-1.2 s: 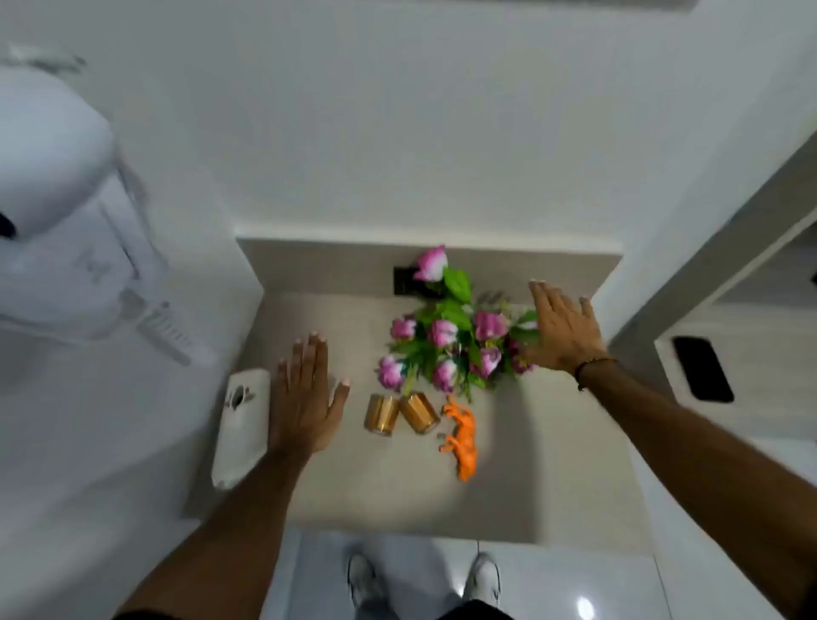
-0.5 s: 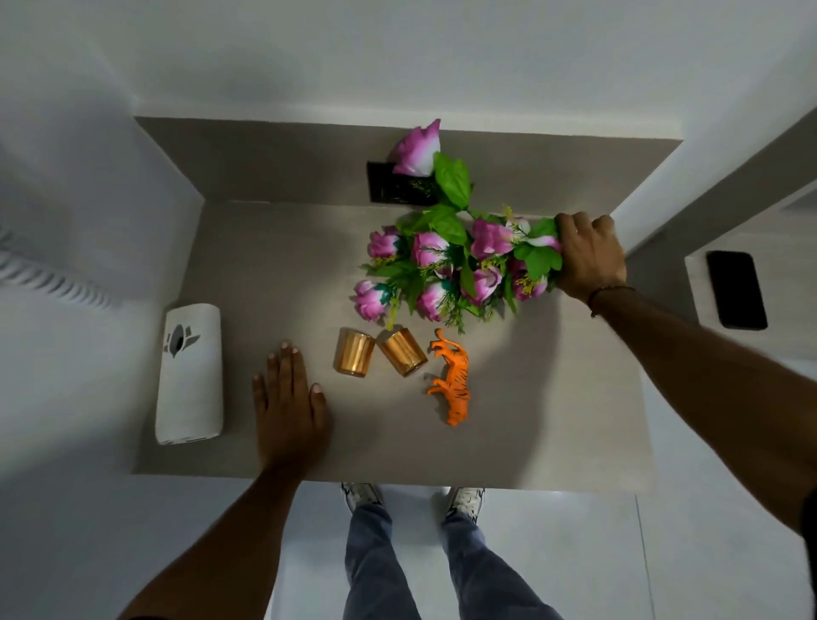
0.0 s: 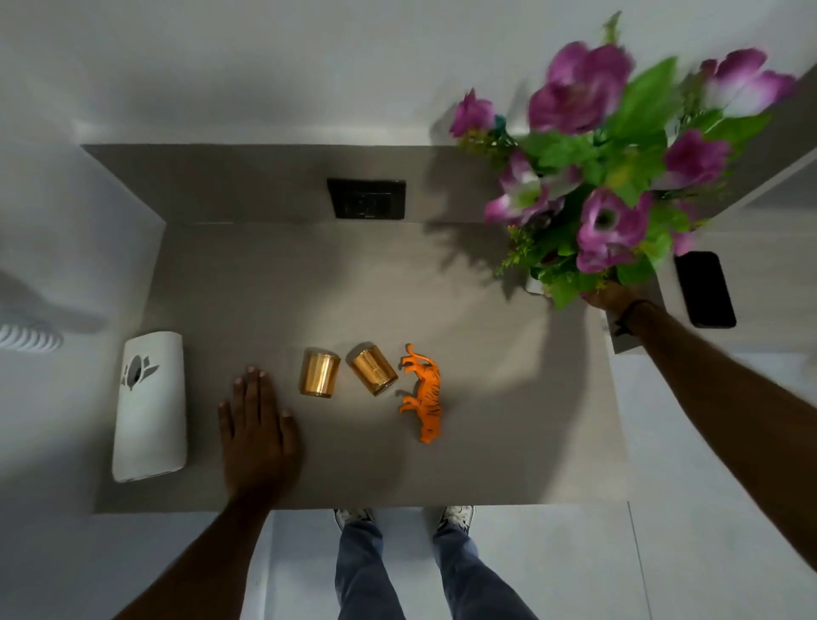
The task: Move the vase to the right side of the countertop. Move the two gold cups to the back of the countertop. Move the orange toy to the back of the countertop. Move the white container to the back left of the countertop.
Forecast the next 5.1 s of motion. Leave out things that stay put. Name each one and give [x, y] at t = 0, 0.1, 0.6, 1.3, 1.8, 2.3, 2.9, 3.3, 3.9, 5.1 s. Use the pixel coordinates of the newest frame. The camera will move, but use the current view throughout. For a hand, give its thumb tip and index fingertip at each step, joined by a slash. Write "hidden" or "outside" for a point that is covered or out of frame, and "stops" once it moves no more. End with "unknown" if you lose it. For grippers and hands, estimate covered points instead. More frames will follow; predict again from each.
vase of pink flowers: [500, 247] [515, 242] [594, 211] stops
gold candle cup: [319, 373] [319, 373] [319, 373] [319, 352] [335, 269] stops
gold candle cup: [371, 368] [371, 368] [371, 368] [370, 348] [389, 275] stops
orange toy tiger: [425, 394] [425, 394] [425, 394] [425, 394] [425, 394] [425, 396] [458, 259] [465, 258] [468, 266] [468, 266]
white container with lotus design: [151, 405] [151, 405] [151, 405] [151, 405] [151, 405] [151, 405] [151, 405] [151, 405] [147, 401] [208, 353]

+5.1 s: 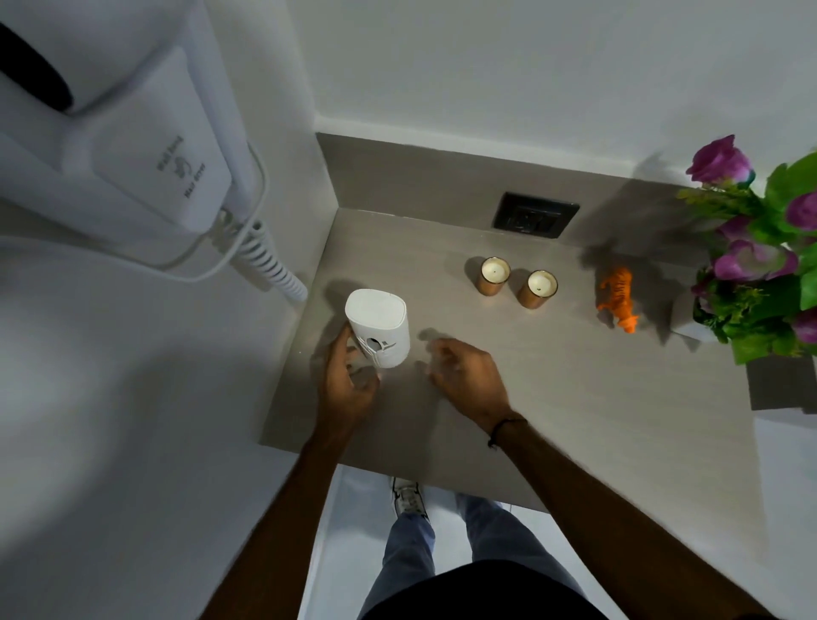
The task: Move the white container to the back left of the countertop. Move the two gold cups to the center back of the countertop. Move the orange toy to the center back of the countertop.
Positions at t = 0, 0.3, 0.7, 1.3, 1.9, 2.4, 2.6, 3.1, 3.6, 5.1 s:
vase of pink flowers: [766, 268] [766, 268] [766, 268] [766, 268] [766, 268] [766, 268] [766, 268] [766, 268] [766, 268] [802, 269]
gold candle cup: [493, 275] [493, 275] [493, 275] [493, 275] [493, 275] [493, 257] [495, 239] stops
gold candle cup: [537, 289] [537, 289] [537, 289] [537, 289] [537, 289] [555, 265] [562, 250] stops
white container with lotus design: [379, 329] [379, 300] [358, 209] [339, 184] stops
left hand: [376, 379]/[349, 327] [378, 338]/[354, 303] [371, 248]/[341, 226] [351, 222]/[331, 217] [442, 317]/[430, 293] [502, 273]/[489, 249] [505, 254]/[491, 234] [510, 248]/[489, 226] [498, 353]/[475, 312] [493, 360]/[475, 318]
right hand: [425, 369]/[431, 346] [396, 332]/[399, 295] [391, 239]/[382, 214] [382, 217]/[371, 208] [506, 338]/[514, 332] [535, 273]/[560, 263] [543, 259]/[567, 248] [542, 253]/[567, 241] [592, 293]/[604, 285] [678, 330]/[721, 345]

